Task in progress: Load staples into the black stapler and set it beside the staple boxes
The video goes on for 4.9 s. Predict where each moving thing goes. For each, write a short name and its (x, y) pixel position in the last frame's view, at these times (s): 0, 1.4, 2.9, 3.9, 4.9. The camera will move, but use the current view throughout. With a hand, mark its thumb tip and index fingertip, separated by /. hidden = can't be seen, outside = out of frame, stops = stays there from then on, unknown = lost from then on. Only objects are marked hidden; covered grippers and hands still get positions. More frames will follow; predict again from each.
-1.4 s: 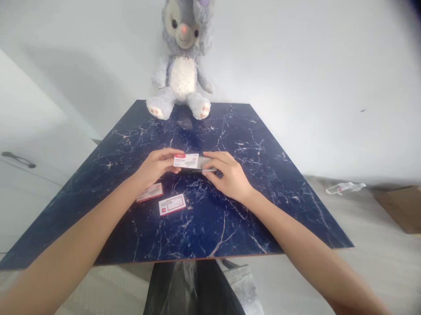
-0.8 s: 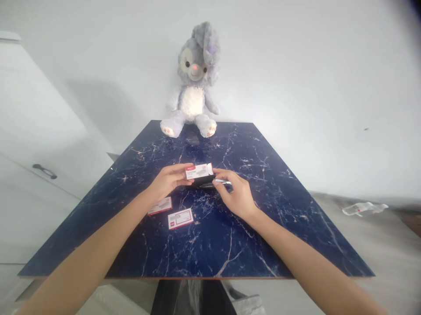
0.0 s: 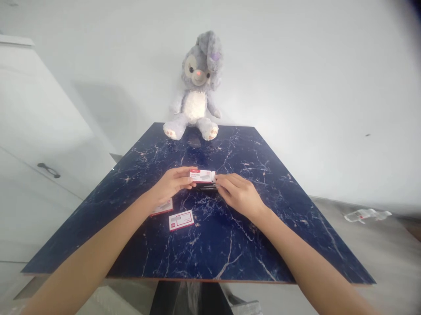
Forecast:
red and white staple box: (203, 176) (210, 182) (207, 180) (207, 204) (207, 204)
silver strip of staples: hidden (233, 172) (227, 179) (225, 184) hidden
left hand: (194, 179)/(198, 170) (205, 190)/(204, 182) (202, 183)/(203, 175) (187, 172)/(185, 178) (192, 191)/(196, 177)
right hand: (220, 187)/(213, 185) (231, 175)/(227, 173) (219, 179)/(219, 178) (222, 186)/(219, 183) (218, 196)/(219, 167)

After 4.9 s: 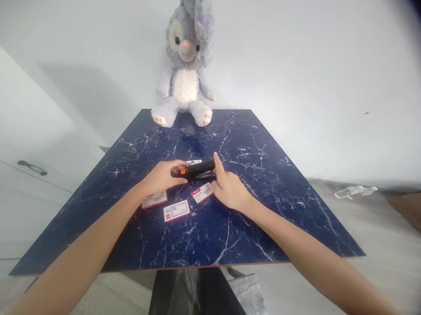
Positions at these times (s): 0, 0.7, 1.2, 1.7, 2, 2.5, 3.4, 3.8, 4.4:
black stapler with orange button: (195, 171) (208, 177) stops
red and white staple box: (203, 193) (226, 195) (224, 190) (206, 182) (192, 189) (186, 213) (194, 181) (197, 182) (198, 183)
red and white staple box: (155, 200) (155, 200) (155, 200) (155, 200) (173, 212) (177, 224) (193, 190) (198, 193) hidden
red and white staple box: (176, 211) (176, 211) (176, 211) (176, 211) (176, 211) (177, 229) hidden hidden hidden
small white staple remover box: (194, 162) (197, 167) (198, 169) (198, 169) (198, 169) (198, 169) (198, 169) (197, 166) (196, 166)
left hand: (187, 181)/(190, 166) (191, 180)/(197, 168) (188, 183)/(196, 166) (153, 206)/(165, 191) (170, 225)/(177, 205) (177, 244)/(180, 195) (195, 197)/(200, 169) (193, 197)/(191, 185) (198, 197)/(192, 191)
right hand: (214, 184)/(214, 153) (224, 194)/(221, 187) (228, 200)/(227, 187) (201, 195)/(212, 181) (187, 204)/(197, 191) (180, 241)/(190, 213) (208, 184)/(210, 157) stops

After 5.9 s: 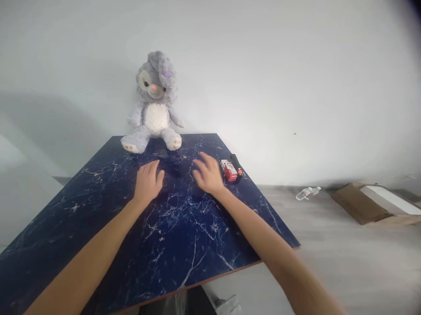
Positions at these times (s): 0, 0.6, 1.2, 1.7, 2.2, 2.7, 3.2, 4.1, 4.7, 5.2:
left hand: (166, 173)/(165, 162) (169, 179)/(169, 169) (169, 180)/(167, 167) (169, 179)/(164, 165) (169, 180)/(167, 171) (169, 180)/(167, 172) (169, 180)/(168, 172) (169, 182)/(171, 172) (168, 181)/(169, 170) (116, 183)/(114, 175)
right hand: (200, 170)/(199, 161) (176, 177)/(172, 172) (174, 179)/(173, 170) (172, 180)/(174, 168) (173, 179)/(177, 163) (172, 179)/(175, 169) (172, 180)/(175, 171) (172, 181)/(173, 172) (172, 182)/(173, 171) (236, 166)/(237, 167)

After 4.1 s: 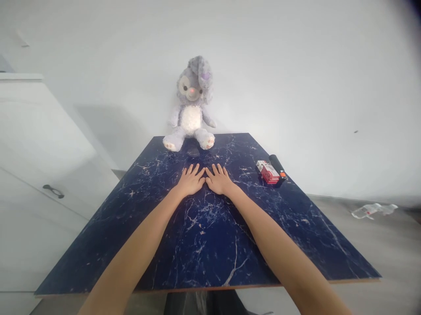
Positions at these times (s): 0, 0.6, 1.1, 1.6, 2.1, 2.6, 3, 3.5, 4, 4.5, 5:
black stapler with orange button: (278, 168) (278, 168) (277, 165) (216, 174) (161, 177) (166, 179) (161, 180) (166, 176) stops
red and white staple box: (270, 174) (270, 174) (270, 174) (207, 179) (147, 176) (147, 178) (148, 178) (140, 168) (168, 176) (172, 181) (173, 183)
small white staple remover box: (262, 164) (262, 164) (262, 164) (205, 169) (159, 170) (165, 170) stops
silver strip of staples: hidden hidden hidden hidden hidden hidden (184, 176) (194, 166) (186, 173) stops
left hand: (204, 178)/(204, 168) (203, 177)/(204, 167) (161, 174)/(159, 168) (165, 176)/(162, 166) (150, 177)/(149, 167) (151, 180)/(149, 169) (149, 179)/(148, 173) (136, 170)/(139, 164) (163, 180)/(164, 176) (167, 184)/(169, 178) (169, 185)/(171, 179)
right hand: (207, 178)/(207, 168) (206, 178)/(207, 168) (276, 166)/(276, 168) (214, 174)/(216, 172) (170, 174)/(170, 162) (190, 173)/(186, 167) (191, 176)/(184, 172) (197, 170)/(197, 171) (190, 176)/(189, 177) (186, 177)/(181, 175) (188, 175)/(184, 172)

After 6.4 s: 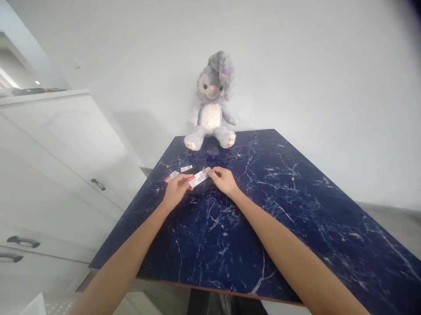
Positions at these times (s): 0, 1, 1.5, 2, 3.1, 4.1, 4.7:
black stapler with orange button: (194, 172) (194, 172) (194, 172) (194, 172) (184, 177) stops
red and white staple box: (198, 179) (202, 177) (204, 183) (161, 168) (166, 175) (166, 170) (160, 174)
left hand: (193, 180)/(194, 176) (197, 185)/(199, 176) (203, 196)/(201, 174) (163, 172)/(162, 164) (171, 175)/(173, 170) (164, 175)/(164, 166) (166, 181)/(165, 187)
right hand: (211, 173)/(209, 177) (209, 172)/(207, 172) (208, 177)/(205, 178) (214, 174)/(211, 173) (206, 180)/(206, 167) (205, 182)/(200, 178) (204, 182)/(199, 179)

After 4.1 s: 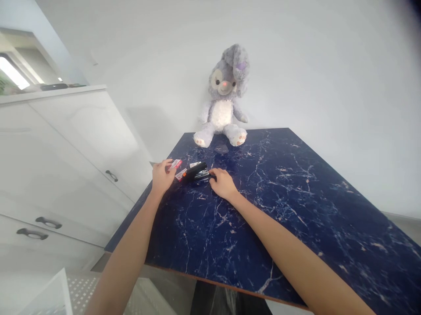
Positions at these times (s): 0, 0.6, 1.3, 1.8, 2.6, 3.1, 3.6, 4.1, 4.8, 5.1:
red and white staple box: (176, 164) (170, 168) (170, 168) (194, 165) (197, 183) stops
left hand: (173, 169)/(174, 161) (176, 175)/(175, 181) (168, 169)/(168, 166) (189, 171)/(191, 166) (183, 169)/(184, 164) (222, 189)/(223, 184) (247, 179)/(240, 185) (245, 180)/(239, 187) (246, 180)/(239, 187) (192, 156)/(193, 160)
right hand: (213, 179)/(209, 174) (213, 179)/(208, 175) (209, 183)/(205, 171) (214, 172)/(215, 163) (207, 182)/(203, 180) (228, 173)/(228, 177) (251, 182)/(255, 190) (250, 182)/(256, 191) stops

